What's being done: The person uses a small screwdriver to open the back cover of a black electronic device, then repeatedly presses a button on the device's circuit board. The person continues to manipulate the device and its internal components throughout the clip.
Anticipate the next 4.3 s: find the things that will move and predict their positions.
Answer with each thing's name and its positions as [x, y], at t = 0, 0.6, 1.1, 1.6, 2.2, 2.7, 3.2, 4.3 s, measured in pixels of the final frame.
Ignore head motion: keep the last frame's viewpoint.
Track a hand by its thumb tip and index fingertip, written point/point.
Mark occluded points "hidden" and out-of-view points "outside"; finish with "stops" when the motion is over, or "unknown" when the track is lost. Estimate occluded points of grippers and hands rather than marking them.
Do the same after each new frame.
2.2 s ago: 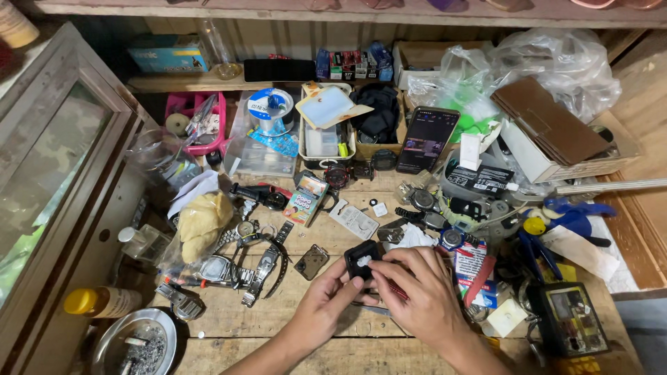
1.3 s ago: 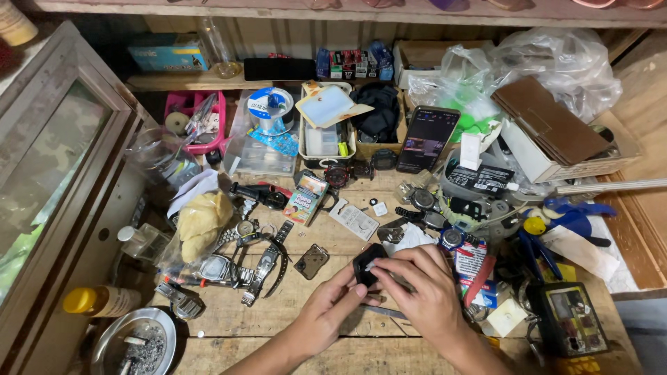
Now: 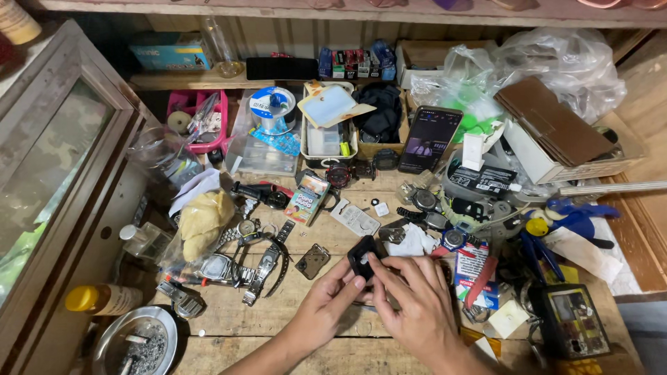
black square device casing: [363, 257] [362, 256] [365, 258] [365, 257] [365, 261] [372, 267] [376, 274] [364, 277]
left hand: [364, 281]/[376, 254] [365, 282]/[367, 240] [366, 284]/[371, 242] [365, 282]/[376, 248] [357, 277]/[376, 256] [368, 293]/[376, 256] [370, 299]/[383, 269] [368, 290]/[371, 271]
right hand: [377, 281]/[368, 254] [375, 285]/[369, 257] [377, 282]/[372, 256] [377, 283]/[369, 261] [378, 285]/[372, 264] [386, 273]/[379, 266] [382, 278]/[384, 272] [376, 284]/[385, 284]

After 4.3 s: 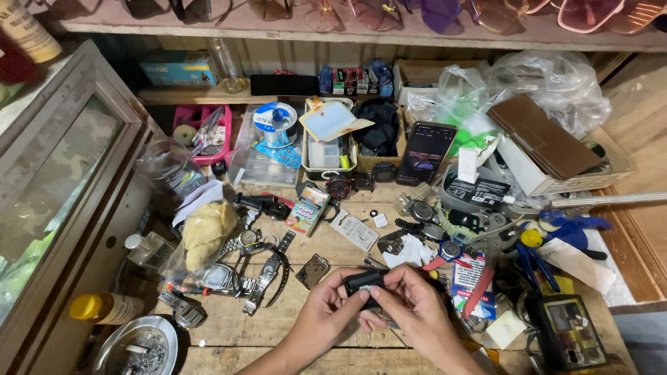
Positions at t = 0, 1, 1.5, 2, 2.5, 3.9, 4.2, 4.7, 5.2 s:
black square device casing: [364, 284] [365, 289] [363, 287] [364, 289] [366, 288] [328, 254] [331, 254] [342, 261] [357, 269]
left hand: [367, 297]/[371, 278] [369, 297]/[371, 279] [368, 292]/[369, 278] [368, 291]/[369, 276] [368, 293]/[372, 272] [319, 257]/[325, 238] [320, 257]/[328, 240] [332, 266]/[342, 247] [345, 279]/[355, 253]
right hand: [375, 292]/[385, 292] [369, 300]/[384, 300] [373, 300]/[373, 296] [371, 299]/[373, 296] [373, 297]/[372, 290] [372, 298]/[365, 285] [364, 301]/[363, 294] [380, 292]/[380, 281] [382, 285]/[382, 273]

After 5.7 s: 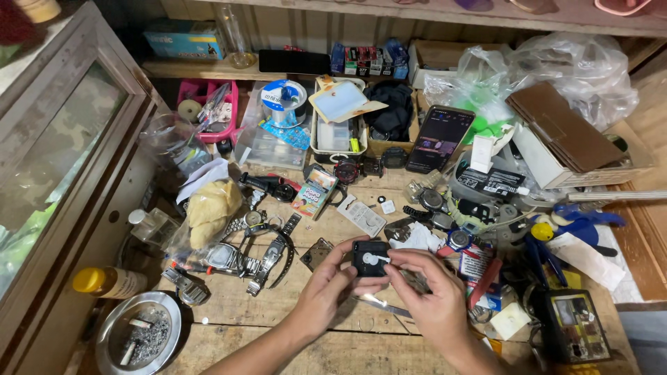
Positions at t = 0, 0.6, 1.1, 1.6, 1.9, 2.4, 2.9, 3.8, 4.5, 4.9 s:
right hand: [389, 275]/[393, 256] [382, 277]/[385, 262] [376, 273]/[376, 261] [377, 272]/[375, 262] [378, 272]/[372, 260] [380, 271]/[377, 260] [377, 271]/[379, 261] [374, 277]/[370, 261] [375, 278]/[370, 261] [379, 277]/[375, 263]

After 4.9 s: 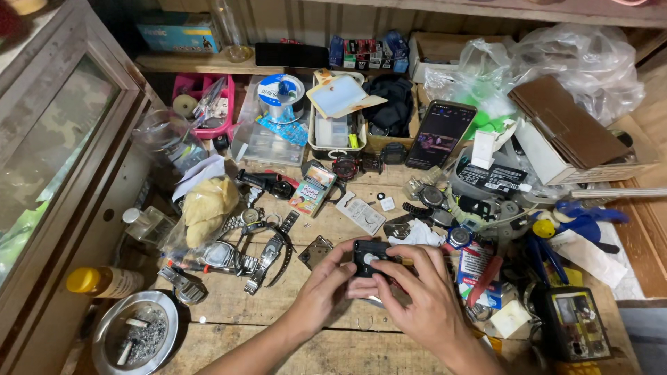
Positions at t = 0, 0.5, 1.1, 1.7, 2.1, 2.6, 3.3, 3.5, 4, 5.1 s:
black square device casing: [371, 257] [372, 258] [371, 256] [371, 255] [371, 256] [372, 257] [365, 251] [354, 241] stops
left hand: [356, 267]/[373, 245] [355, 267]/[372, 245] [356, 265]/[372, 243] [356, 263]/[372, 242] [355, 263]/[370, 244] [354, 265]/[370, 247] [347, 261]/[363, 242] [336, 250]/[349, 232] [330, 246]/[341, 231] [336, 247]/[347, 234]
right hand: [377, 276]/[373, 262] [378, 274]/[377, 257] [380, 271]/[378, 256] [377, 273]/[374, 259] [380, 272]/[379, 257] [371, 280]/[366, 258] [374, 275]/[370, 246] [394, 268]/[391, 258] [368, 289]/[369, 275] [378, 279]/[380, 272]

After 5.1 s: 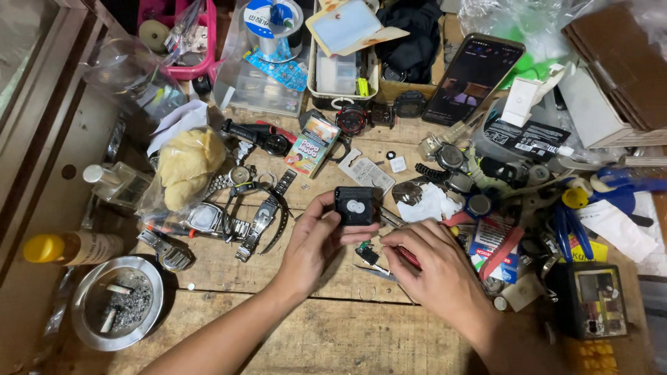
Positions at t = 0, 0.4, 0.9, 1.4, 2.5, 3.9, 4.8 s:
black square device casing: [354, 205] [351, 203] [351, 204] [352, 204] [354, 205] [355, 206] [342, 197]
left hand: [338, 215]/[351, 201] [338, 214]/[347, 199] [336, 214]/[348, 199] [337, 214]/[348, 198] [339, 214]/[349, 199] [341, 213]/[352, 201] [329, 207]/[336, 191]
right hand: [385, 253]/[387, 244] [368, 265]/[375, 250] [378, 256]/[380, 242] [375, 257]/[368, 241] [388, 249]/[379, 246] [385, 258]/[384, 251] [390, 258]/[358, 244]

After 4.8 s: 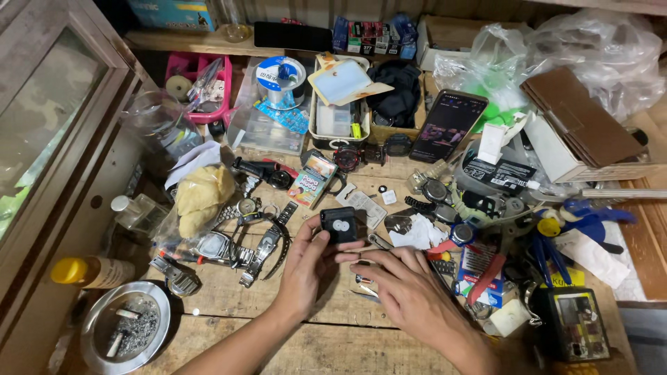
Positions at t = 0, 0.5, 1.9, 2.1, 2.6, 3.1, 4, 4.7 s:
black square device casing: [339, 225] [344, 229] [374, 253] [374, 252] [376, 255] [375, 255] [377, 260] [347, 235]
small green circuit board: [364, 276] [368, 275] [369, 258] [369, 257] [372, 258] [372, 259] [373, 264] [344, 238]
left hand: [326, 235]/[333, 220] [329, 234]/[344, 222] [349, 251]/[372, 241] [350, 253]/[373, 241] [360, 259]/[375, 244] [365, 263]/[375, 250] [372, 271]/[380, 252] [341, 242]/[348, 225]
right hand: [382, 280]/[353, 268] [372, 282]/[367, 267] [378, 269]/[374, 246] [378, 268]/[375, 244] [379, 266]/[376, 246] [380, 268]/[381, 250] [385, 268]/[394, 247] [394, 280]/[388, 274]

